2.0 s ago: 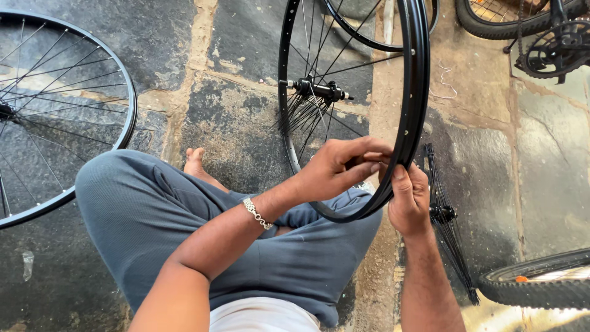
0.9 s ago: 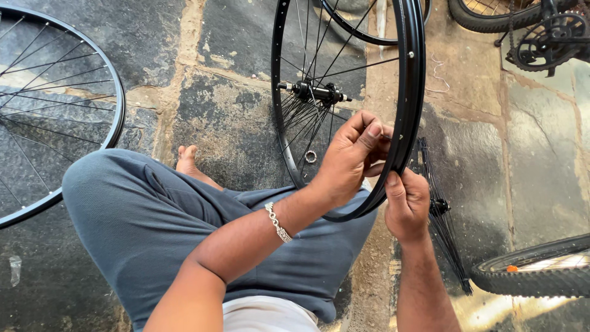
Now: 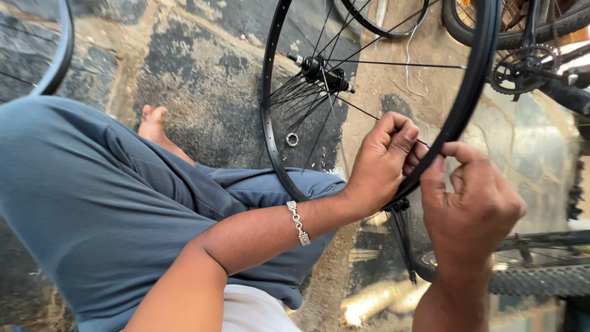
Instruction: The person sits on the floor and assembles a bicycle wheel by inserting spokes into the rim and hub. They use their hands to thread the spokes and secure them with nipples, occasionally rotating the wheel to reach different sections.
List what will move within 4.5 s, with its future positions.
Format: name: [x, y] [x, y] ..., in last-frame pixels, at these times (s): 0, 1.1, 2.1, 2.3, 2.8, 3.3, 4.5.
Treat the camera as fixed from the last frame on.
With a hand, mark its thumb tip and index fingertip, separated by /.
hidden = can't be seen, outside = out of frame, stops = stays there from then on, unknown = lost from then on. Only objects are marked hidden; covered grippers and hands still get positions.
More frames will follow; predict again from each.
black bicycle wheel with hub and loose spokes: [355, 76] [335, 52] [339, 56] [341, 58] [342, 62] [343, 68] [348, 85]
left hand: [413, 128]/[414, 136] [409, 121]/[410, 127] [414, 129]/[416, 135] [416, 129]/[417, 136] [416, 130]/[417, 138] [411, 135]/[413, 142] [379, 138]/[378, 147]
right hand: [440, 154]/[448, 152] [431, 141]/[447, 135] [433, 143]/[447, 142] [437, 146]/[452, 143] [432, 152]/[452, 145] [430, 156]/[445, 150] [401, 164]/[414, 154]

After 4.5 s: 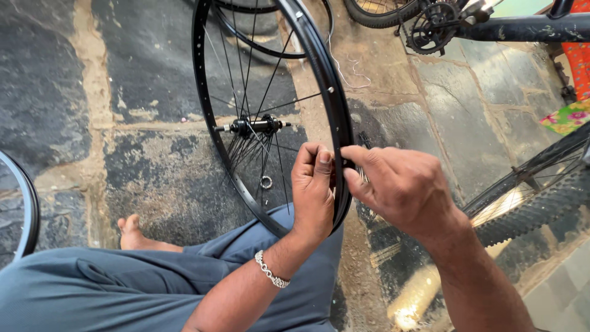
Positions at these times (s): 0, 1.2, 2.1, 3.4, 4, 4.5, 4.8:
black bicycle wheel with hub and loose spokes: [267, 122] [271, 124] [277, 130] [298, 135] [294, 133] stops
left hand: [325, 151]/[329, 159] [326, 153]/[331, 159] [338, 152]/[353, 165] [342, 154]/[348, 154] [359, 160]/[364, 160] stops
right hand: [349, 169]/[354, 155] [345, 170]/[356, 160] [351, 236]/[369, 191] [359, 232]/[365, 219] [380, 196]/[394, 178] [371, 176]/[383, 154] [374, 172]/[376, 169]

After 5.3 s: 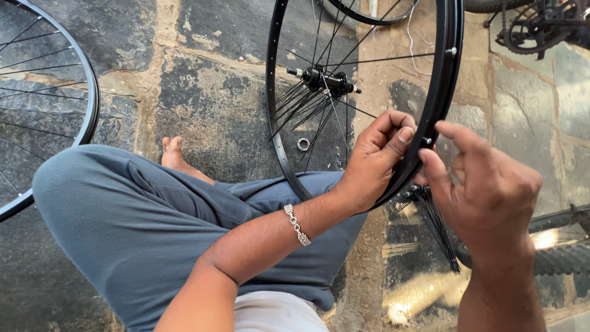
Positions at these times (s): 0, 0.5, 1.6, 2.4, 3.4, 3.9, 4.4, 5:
black bicycle wheel with hub and loose spokes: [348, 83] [346, 82] [338, 82] [361, 99] [380, 111] [380, 114] [375, 114] [369, 111]
small silver spoke nipple: hidden hidden hidden hidden hidden [312, 296] [411, 226] [395, 205]
left hand: [406, 128]/[413, 131] [408, 130]/[414, 132] [410, 132]/[418, 136] [357, 199]/[364, 189] [386, 184]/[396, 187] [383, 187]/[394, 187] stops
right hand: [426, 151]/[444, 126] [427, 144]/[442, 133] [434, 160]/[455, 145] [331, 221]/[340, 219] [350, 254]/[348, 240] [319, 292]/[313, 293] [414, 234]/[413, 222] [392, 208]/[403, 201]

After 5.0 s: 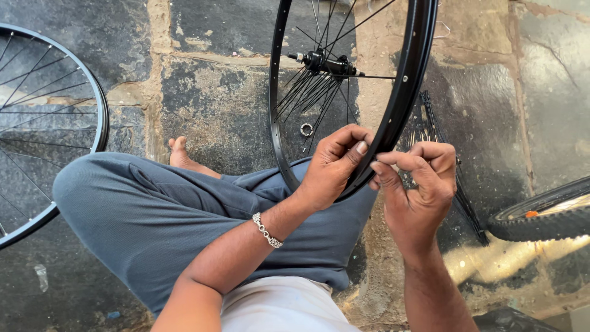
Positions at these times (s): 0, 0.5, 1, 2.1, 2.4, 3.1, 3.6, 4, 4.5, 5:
black bicycle wheel with hub and loose spokes: [341, 68] [338, 64] [337, 64] [325, 59] [322, 60] [321, 58] [318, 59] [313, 55] [309, 54] [305, 54]
left hand: [363, 144]/[375, 144] [365, 143]/[376, 143] [364, 143]/[376, 142] [361, 143]/[369, 140] [355, 142]/[362, 141] [353, 142]/[362, 142] [354, 140]/[363, 140] [349, 136]/[362, 142] [347, 137]/[362, 142] [343, 135]/[357, 140]
right hand: [373, 163]/[382, 155] [372, 163]/[385, 151] [371, 164]/[384, 154] [369, 161]/[375, 156] [361, 160]/[368, 155] [360, 160]/[371, 153] [361, 158]/[369, 154] [357, 158]/[368, 146] [353, 158]/[363, 148] [351, 158]/[361, 149]

